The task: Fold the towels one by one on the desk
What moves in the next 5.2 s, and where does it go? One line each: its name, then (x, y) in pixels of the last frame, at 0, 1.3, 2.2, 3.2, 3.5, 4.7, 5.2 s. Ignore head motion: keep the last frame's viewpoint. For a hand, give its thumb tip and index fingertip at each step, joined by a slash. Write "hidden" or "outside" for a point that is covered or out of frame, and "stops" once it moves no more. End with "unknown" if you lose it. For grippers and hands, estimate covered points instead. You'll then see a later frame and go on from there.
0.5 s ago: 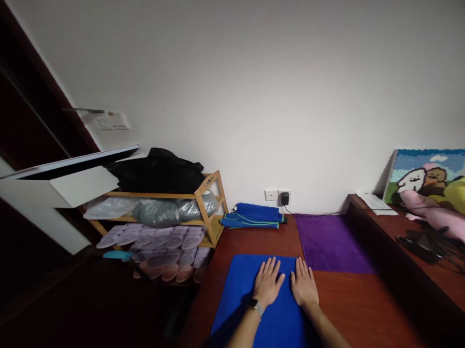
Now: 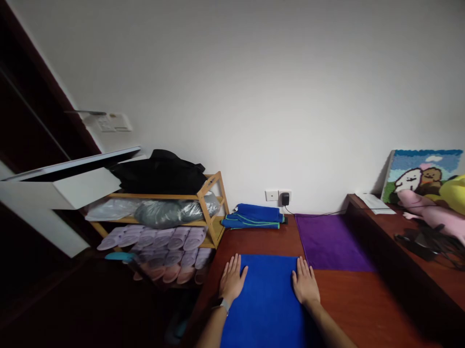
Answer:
left hand: (246, 267)/(240, 255) (253, 283)/(247, 266) (273, 297)/(270, 277) (268, 301)/(266, 281) (295, 318)/(293, 295) (232, 313)/(229, 293) (306, 341)/(306, 313)
right hand: (293, 271)/(299, 259) (296, 275)/(300, 262) (297, 291)/(301, 275) (298, 308)/(302, 289) (299, 310)/(301, 290) (303, 339)/(305, 313) (306, 344)/(304, 318)

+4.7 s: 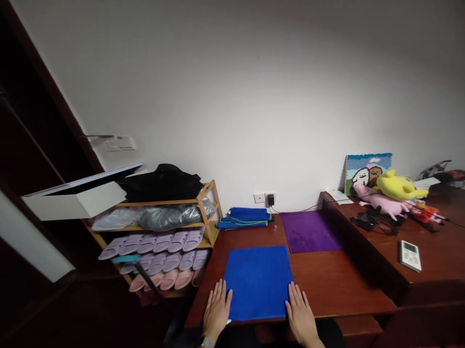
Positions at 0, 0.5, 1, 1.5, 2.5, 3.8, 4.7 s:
left hand: (229, 293)/(226, 280) (286, 301)/(286, 281) (232, 307)/(230, 287) (232, 307)/(230, 288) (243, 280)/(239, 267) (282, 270)/(281, 257) (243, 268)/(238, 258)
right hand: (285, 300)/(288, 284) (287, 305)/(287, 289) (286, 303)/(288, 287) (282, 280)/(286, 268) (282, 282)/(286, 269) (282, 268)/(282, 257) (278, 254)/(282, 246)

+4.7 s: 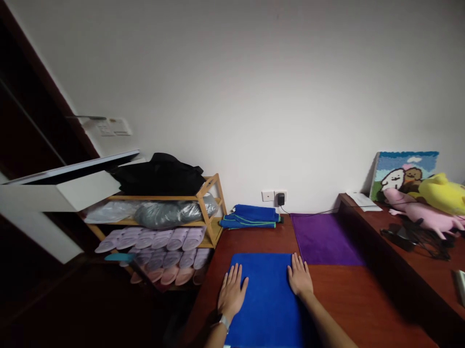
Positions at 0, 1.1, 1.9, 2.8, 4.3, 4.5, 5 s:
left hand: (247, 277)/(242, 263) (251, 262)/(247, 250) (288, 269)/(285, 255) (283, 272)/(283, 258) (256, 281)/(252, 265) (257, 280)/(251, 265) (273, 279)/(271, 263)
right hand: (289, 264)/(293, 253) (289, 266)/(294, 255) (290, 265)/(293, 254) (289, 267)/(293, 255) (290, 268)/(294, 257) (291, 282)/(295, 268) (291, 285)/(295, 270)

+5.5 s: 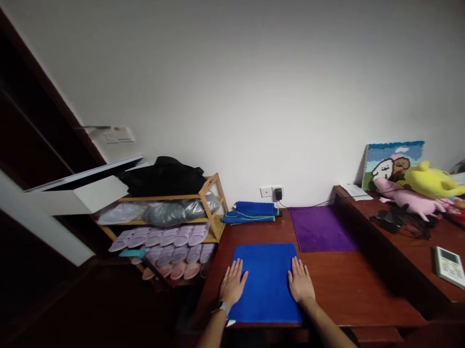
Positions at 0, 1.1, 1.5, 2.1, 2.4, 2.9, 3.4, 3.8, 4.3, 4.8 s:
left hand: (249, 272)/(245, 259) (267, 293)/(264, 274) (237, 297)/(234, 279) (281, 305)/(282, 283) (269, 303)/(267, 283) (235, 307)/(231, 287) (236, 298)/(237, 280) (290, 255)/(289, 245) (244, 256)/(240, 246) (277, 258)/(275, 245)
right hand: (289, 271)/(293, 259) (292, 287)/(296, 272) (292, 287)/(296, 272) (292, 306)/(294, 287) (292, 305)/(294, 287) (292, 291)/(295, 276) (287, 254)/(291, 244) (289, 257)/(289, 246) stops

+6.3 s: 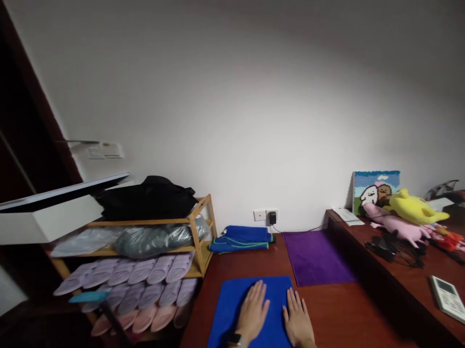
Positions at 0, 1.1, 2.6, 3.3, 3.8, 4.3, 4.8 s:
left hand: (267, 303)/(267, 285) (237, 314)/(231, 297) (229, 343)/(225, 321) outside/(298, 333) outside/(223, 341) outside/(218, 345) unknown
right hand: (284, 308)/(287, 292) (285, 330)/(291, 310) (290, 332)/(294, 312) outside/(291, 336) outside/(292, 338) (287, 313)/(290, 296) (281, 288)/(286, 277)

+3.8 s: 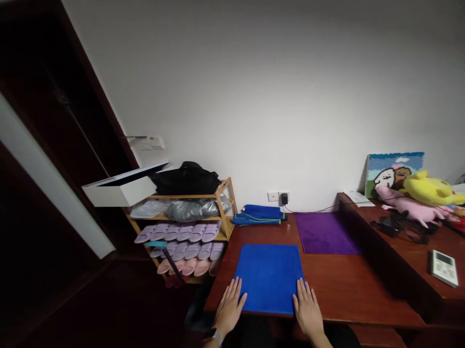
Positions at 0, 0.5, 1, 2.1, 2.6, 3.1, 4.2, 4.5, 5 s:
right hand: (294, 296)/(295, 283) (291, 265)/(294, 256) (288, 250)/(293, 243) (289, 253)/(293, 245) (289, 255)/(294, 247) (290, 258)/(295, 249) (292, 266)/(296, 256) stops

